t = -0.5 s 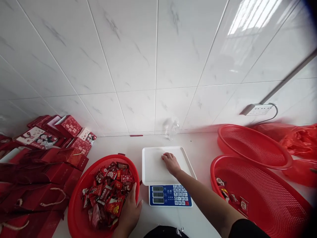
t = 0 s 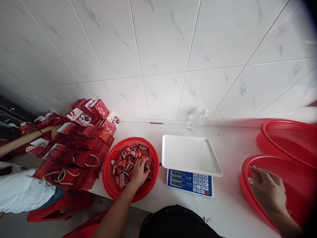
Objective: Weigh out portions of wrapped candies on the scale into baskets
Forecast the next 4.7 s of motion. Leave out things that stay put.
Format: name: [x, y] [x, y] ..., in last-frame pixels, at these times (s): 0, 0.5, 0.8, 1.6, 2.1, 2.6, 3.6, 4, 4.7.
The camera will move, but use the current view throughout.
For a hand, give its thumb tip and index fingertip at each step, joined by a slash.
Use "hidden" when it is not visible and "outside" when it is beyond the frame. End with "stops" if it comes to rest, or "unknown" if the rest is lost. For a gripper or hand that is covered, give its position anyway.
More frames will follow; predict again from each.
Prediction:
dark red candy with white picture: hidden hidden [137, 156] [180, 149] [175, 151] stops
gold and red candy packet: hidden hidden hidden hidden hidden hidden [149, 154] [176, 165] [184, 143]
small bright red candy: hidden hidden hidden hidden hidden hidden hidden [169, 175] [178, 189]
left hand: [148, 171]/[146, 160] [144, 159]/[143, 155] [144, 154]/[145, 155] [185, 153]/[183, 152] [175, 152]/[171, 143] [153, 169]/[152, 169] [147, 152]/[148, 153] [174, 163]/[175, 165] [186, 184]/[182, 183]
right hand: [251, 173]/[247, 166] [220, 174]/[217, 167] [193, 171]/[191, 166] [199, 153]/[198, 154] [197, 156]/[199, 151] [184, 183]/[181, 180] [186, 189]/[183, 185] [183, 168]/[181, 168] [181, 175]/[183, 177]

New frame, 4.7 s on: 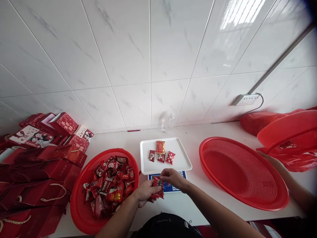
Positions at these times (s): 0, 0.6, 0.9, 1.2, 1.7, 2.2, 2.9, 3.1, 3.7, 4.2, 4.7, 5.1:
long red candy with dark label: [157, 182] [169, 154] [170, 149] stops
small bright red candy: [158, 194] [150, 190] [145, 192] [143, 191] [137, 192] [133, 184] [129, 176] [128, 174] [125, 170] [160, 196] [161, 154] [161, 154]
left hand: [163, 187]/[161, 186] [155, 179]/[154, 179] [150, 180]/[149, 180] [147, 182]/[147, 181] [141, 184]/[140, 180] [137, 185]/[136, 176] [124, 180]/[125, 172] [125, 179]/[127, 175] [126, 171]/[129, 167] [164, 195]/[165, 191] [153, 191]/[153, 186] [148, 180]/[149, 175]
right hand: [158, 178]/[161, 180] [170, 154]/[171, 156] [172, 153]/[172, 151] [167, 163]/[165, 160] [153, 165]/[151, 158] [167, 160]/[165, 152] [174, 180]/[172, 175] [175, 180]/[172, 174] [183, 177]/[180, 171] [161, 193]/[165, 198] [166, 162]/[164, 163] [176, 184]/[173, 182]

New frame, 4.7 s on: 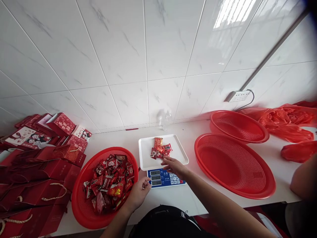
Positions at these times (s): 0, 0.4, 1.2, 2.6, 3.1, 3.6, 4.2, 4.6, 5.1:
dark red square candy: [160, 154] [160, 154] [160, 154] [160, 154] [160, 154] [168, 148] [179, 140] [186, 134] [201, 155]
red candy with white floral pattern: [166, 155] [166, 155] [166, 155] [166, 155] [166, 155] [175, 149] [185, 141] [191, 137] [207, 153]
left hand: [152, 185]/[152, 181] [147, 175]/[148, 170] [163, 159]/[161, 149] [131, 182]/[128, 173] stops
right hand: [164, 158]/[162, 159] [173, 178]/[171, 177] [176, 186]/[173, 184] [201, 160]/[218, 152] [176, 158]/[176, 148] [151, 155]/[154, 146] [159, 143]/[160, 144] [186, 134]/[188, 136] [207, 150]/[212, 147]

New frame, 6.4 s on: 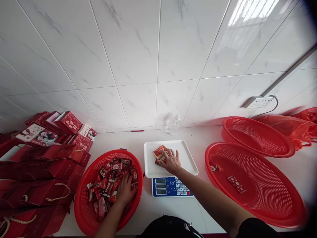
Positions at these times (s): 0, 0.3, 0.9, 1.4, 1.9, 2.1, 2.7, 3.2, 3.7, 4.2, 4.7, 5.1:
dark red candy with white picture: [159, 162] [159, 159] [194, 173] [228, 187] [228, 187] [228, 187] [228, 187] hidden hidden hidden hidden hidden
gold and red candy packet: [160, 153] [160, 151] [198, 152] [225, 178] [225, 178] [225, 178] [225, 178] [225, 178] [225, 178] [225, 178] hidden hidden
long red candy with dark label: [166, 156] [177, 163] [207, 181] [243, 204] [243, 204] [243, 204] [243, 204] hidden hidden hidden hidden hidden
orange-red wrapped candy: hidden hidden hidden [116, 182] [139, 195] [152, 189] [173, 167] stops
red and black wrapped candy: hidden hidden hidden hidden [149, 172] [159, 171] [175, 154] stops
red candy with white emblem: hidden hidden hidden hidden hidden [145, 173] [158, 156] [158, 157] [160, 158] stops
red patterned wrapped candy: hidden hidden hidden hidden hidden hidden hidden hidden hidden hidden [126, 166] [161, 156]
left hand: [134, 186]/[132, 176] [134, 187]/[131, 176] [134, 189]/[134, 180] [123, 178]/[121, 177] [143, 173]/[139, 172] [154, 170]/[149, 170] [157, 153]/[155, 154] [157, 157]/[154, 155] [148, 156]/[147, 154] [133, 187]/[129, 174] [132, 171]/[133, 166] [163, 159]/[161, 153]
right hand: [157, 160]/[160, 150] [156, 161]/[155, 153] [197, 155]/[195, 149] [195, 167]/[196, 158] [155, 173]/[152, 170] [160, 167]/[159, 169] [173, 167]/[175, 161] [168, 170]/[165, 161] [176, 175]/[172, 166] [180, 187]/[177, 181] [181, 190]/[177, 184] [184, 190]/[179, 183]

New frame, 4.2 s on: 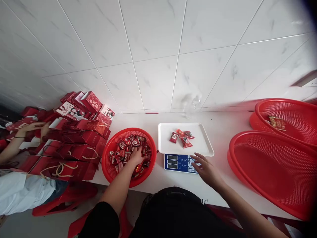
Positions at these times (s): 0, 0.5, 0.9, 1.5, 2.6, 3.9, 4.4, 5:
red patterned wrapped candy: hidden [141, 141] [175, 135] [179, 137] [179, 137] [179, 137] hidden hidden
left hand: [147, 158]/[143, 148] [147, 145]/[147, 142] [177, 137]/[176, 132] [144, 161]/[143, 151] [143, 144]/[143, 144] [153, 168]/[153, 154] stops
right hand: [192, 163]/[189, 158] [193, 165]/[189, 160] [197, 165]/[192, 159] [190, 164]/[185, 160] [191, 170]/[186, 164] [225, 154]/[223, 146] [175, 140]/[176, 131] [183, 132]/[178, 129]

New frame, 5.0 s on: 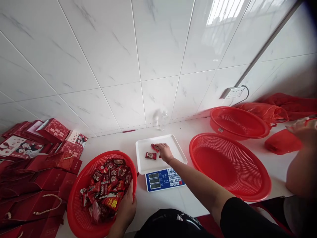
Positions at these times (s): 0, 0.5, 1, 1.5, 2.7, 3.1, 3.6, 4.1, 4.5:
orange-red wrapped candy: hidden [187, 141] [215, 179] stops
red candy with white emblem: [151, 156] [151, 156] [151, 156] [152, 154] [225, 189] stops
red patterned wrapped candy: hidden [187, 148] [200, 157] stops
left hand: [133, 196]/[132, 180] [134, 195]/[131, 179] [134, 195]/[131, 179] [134, 196]/[131, 181] [130, 198]/[128, 180] [125, 185]/[126, 174] [115, 185]/[111, 176] [130, 200]/[128, 177] [131, 189]/[129, 179]
right hand: [158, 147]/[154, 145] [187, 137]/[186, 137] [176, 150]/[178, 143] [153, 154]/[150, 152] [182, 158]/[182, 151] [176, 164]/[175, 158] [174, 166]/[172, 161] [174, 169]/[172, 164] [171, 173]/[169, 169]

